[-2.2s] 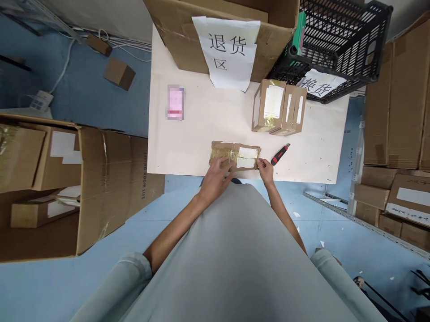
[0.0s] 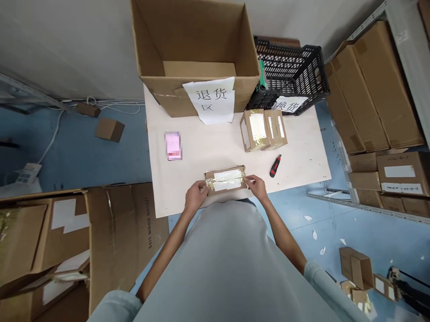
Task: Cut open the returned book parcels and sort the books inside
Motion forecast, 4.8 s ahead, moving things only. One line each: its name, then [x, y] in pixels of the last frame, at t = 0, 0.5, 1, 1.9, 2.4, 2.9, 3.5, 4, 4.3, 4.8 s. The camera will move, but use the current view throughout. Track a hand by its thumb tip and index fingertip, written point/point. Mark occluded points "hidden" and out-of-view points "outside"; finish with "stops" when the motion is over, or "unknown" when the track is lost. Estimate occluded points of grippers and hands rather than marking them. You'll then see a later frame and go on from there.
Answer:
red and black utility knife: [275, 165] [275, 165] [275, 165] [253, 171] [233, 176] [219, 180] [227, 180] [253, 175] [255, 174] [263, 172]
bunch of labelled cardboard parcels: [264, 130] [264, 130] [276, 127] stops
left hand: [208, 186]/[205, 181] [247, 143]/[239, 139] [263, 140]/[257, 134] [207, 183]/[200, 177] [209, 184]/[210, 179] [209, 185]/[212, 179] [210, 185]/[212, 178] [208, 184]/[210, 177] [208, 183]/[208, 177] [213, 183]/[211, 178]

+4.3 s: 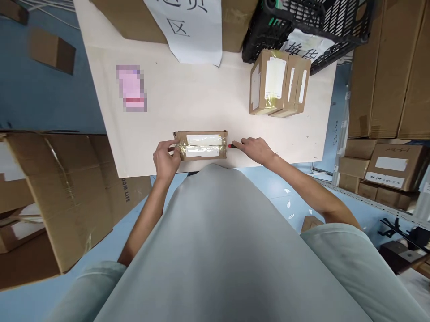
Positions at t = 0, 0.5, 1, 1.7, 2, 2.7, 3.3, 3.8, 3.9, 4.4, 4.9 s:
small taped cardboard parcel: [201, 146] [206, 145] [206, 144] [225, 136] [212, 138] [213, 135] [213, 139] [212, 139] [213, 141] [213, 139] [228, 138]
red and black utility knife: [236, 146] [244, 145] [237, 147] [247, 137] [227, 140] [208, 150] [203, 155] [200, 154] [202, 158] [205, 163] [234, 168]
left hand: [177, 148]/[179, 141] [183, 149]/[182, 142] [224, 144]/[228, 134] [219, 158]/[206, 116] [206, 153]/[195, 122] [200, 132]/[197, 127] [196, 135]/[199, 130] [194, 134]/[198, 130] [195, 135]/[198, 131] [193, 132]/[195, 127] [234, 142]/[227, 119]
right hand: [246, 148]/[234, 144] [247, 147]/[241, 143] [238, 152]/[237, 141] [245, 142]/[244, 131] [226, 144]/[224, 133] [207, 157]/[204, 140] [202, 163]/[201, 146] [202, 170]/[201, 153] [203, 173]/[201, 155] [212, 175]/[203, 159] [243, 174]/[232, 160]

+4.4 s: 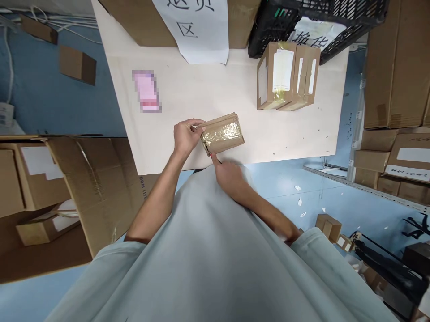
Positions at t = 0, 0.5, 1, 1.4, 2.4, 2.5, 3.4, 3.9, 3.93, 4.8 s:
small taped cardboard parcel: [222, 134] [236, 132] [227, 130] [227, 131] [226, 133] [226, 133] [204, 134] [212, 136] [213, 136] [220, 138]
red and black utility knife: [215, 158] [246, 161] [262, 138] [253, 135] [250, 137] [249, 134] [247, 134] [243, 132] [245, 133] [215, 140]
left hand: [203, 128]/[205, 123] [243, 136]/[235, 114] [245, 143]/[249, 121] [241, 139]/[247, 126] [240, 146]/[245, 128] [240, 146]/[246, 128] [210, 154]/[199, 131] [195, 145]/[187, 136] [197, 145]/[189, 135] [203, 145]/[203, 137]
right hand: [223, 169]/[214, 154] [253, 167]/[242, 154] [266, 145]/[261, 128] [257, 142]/[253, 127] [255, 149]/[251, 128] [253, 146]/[249, 124] [247, 139]/[243, 138] [240, 137]/[238, 136] [242, 138]/[240, 136] [225, 142]/[213, 137]

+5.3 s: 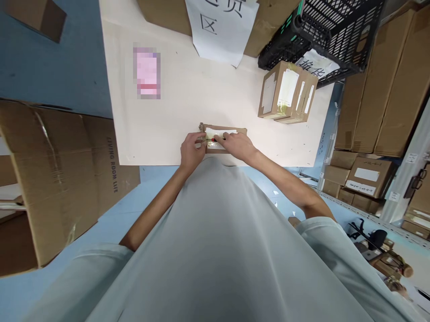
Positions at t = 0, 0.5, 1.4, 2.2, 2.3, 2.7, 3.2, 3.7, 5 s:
red and black utility knife: [219, 140] [263, 147] [273, 150] [264, 143] [264, 138] [245, 133] [209, 145] [203, 148] [273, 139]
left hand: [204, 143]/[206, 135] [209, 144]/[211, 136] [212, 143]/[210, 136] [196, 144]/[197, 133] [203, 145]/[205, 133] [207, 129]/[208, 120] [216, 126]/[213, 125] [209, 124]/[210, 122] [238, 139]/[242, 133]
right hand: [228, 143]/[217, 138] [260, 151]/[249, 145] [254, 151]/[248, 148] [248, 142]/[241, 140] [250, 138]/[243, 134] [247, 137]/[244, 130] [218, 152]/[220, 140] [214, 154]/[215, 149] [249, 147]/[247, 135]

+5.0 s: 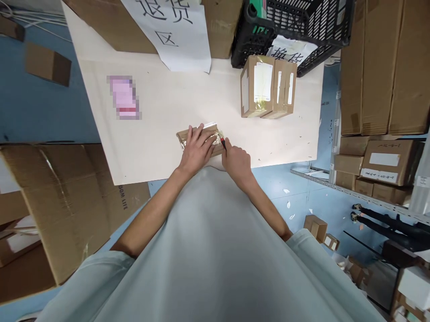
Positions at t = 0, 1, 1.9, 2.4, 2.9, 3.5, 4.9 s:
small taped cardboard parcel: [200, 141] [199, 142] [180, 151] [196, 144] [199, 144] [196, 145] [201, 151]
red and black utility knife: [224, 144] [229, 158] [239, 145] stops
left hand: [214, 145]/[220, 138] [210, 146]/[216, 138] [163, 163]/[158, 153] [181, 153]/[178, 144] [185, 152]/[181, 142] [195, 156]/[202, 149] [187, 165]/[192, 172]
right hand: [227, 151]/[226, 139] [233, 163]/[230, 156] [205, 143]/[204, 139] [209, 143]/[208, 129] [207, 127]/[212, 126] [194, 139]/[187, 137] [192, 132]/[195, 133]

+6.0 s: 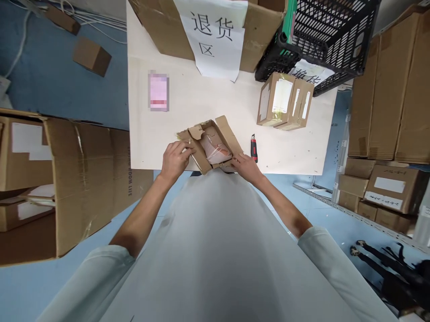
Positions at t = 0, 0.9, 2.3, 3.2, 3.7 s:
small taped cardboard parcel: [212, 146] [218, 137] [218, 145] stops
white wrapping sheet: [216, 148] [226, 138] [217, 130] [217, 133] [212, 142]
small orange book: hidden hidden [215, 122] [253, 121] [222, 135]
left hand: [189, 151]/[194, 153] [230, 145]/[227, 139] [198, 131]/[207, 129] [199, 135]/[211, 135] [202, 140]/[208, 123]
right hand: [233, 163]/[230, 163] [247, 150]/[241, 142] [226, 140]/[220, 140] [260, 117]/[261, 134] [227, 142]/[230, 148]

